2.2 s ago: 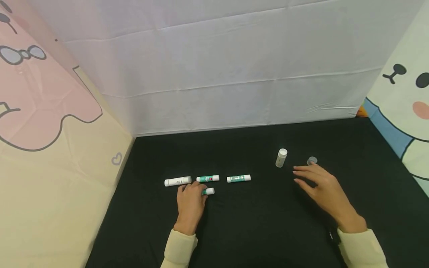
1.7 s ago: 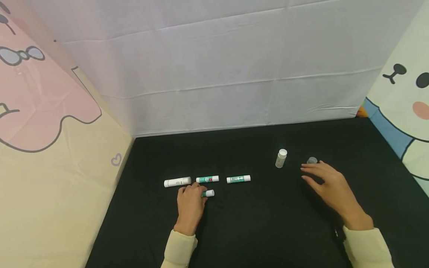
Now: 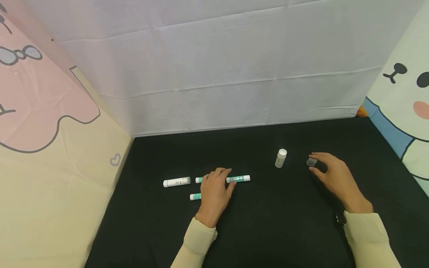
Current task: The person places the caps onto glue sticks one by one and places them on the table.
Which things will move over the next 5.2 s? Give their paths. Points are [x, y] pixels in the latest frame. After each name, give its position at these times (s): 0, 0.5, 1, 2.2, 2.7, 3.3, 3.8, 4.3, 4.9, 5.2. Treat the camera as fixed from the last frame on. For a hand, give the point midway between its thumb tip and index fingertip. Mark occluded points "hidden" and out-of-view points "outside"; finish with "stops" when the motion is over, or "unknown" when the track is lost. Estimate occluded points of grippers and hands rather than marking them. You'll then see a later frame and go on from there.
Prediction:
white glue stick: [280, 158] [280, 158] [280, 158] [280, 158] [280, 158] [280, 158] [282, 159] [282, 163] [277, 167] [271, 168]
translucent glue stick cap: [312, 162] [312, 162] [312, 162] [312, 164] [314, 165] [313, 166] [311, 166] [308, 164] [300, 167] [295, 170]
left hand: [233, 176] [251, 167] [259, 161] [276, 157] [279, 157] [282, 158] [284, 161] [283, 164] [277, 166] [273, 167]
right hand: [310, 163] [310, 162] [309, 163] [312, 164] [313, 166] [311, 167] [309, 167] [306, 165] [298, 170] [294, 173]

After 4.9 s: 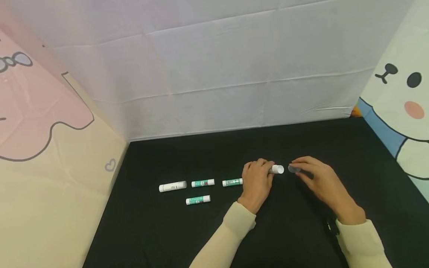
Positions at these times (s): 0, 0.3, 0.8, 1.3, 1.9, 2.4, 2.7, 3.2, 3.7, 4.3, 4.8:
white glue stick: [272, 169] [267, 170] [261, 174] [258, 177] [257, 179] [256, 181] [256, 183] [256, 186] [255, 187] [252, 191] [247, 191]
translucent glue stick cap: [294, 168] [289, 172] [283, 176] [276, 177] [272, 181] [271, 183] [270, 184] [268, 187] [265, 187] [261, 190] [256, 192]
left hand: [273, 168] [268, 169] [262, 172] [259, 175] [259, 177] [258, 179] [259, 181] [261, 185] [259, 187] [256, 190] [251, 190]
right hand: [293, 171] [289, 175] [282, 179] [277, 181] [273, 183] [271, 185] [270, 187] [267, 188] [265, 189] [261, 192] [257, 194]

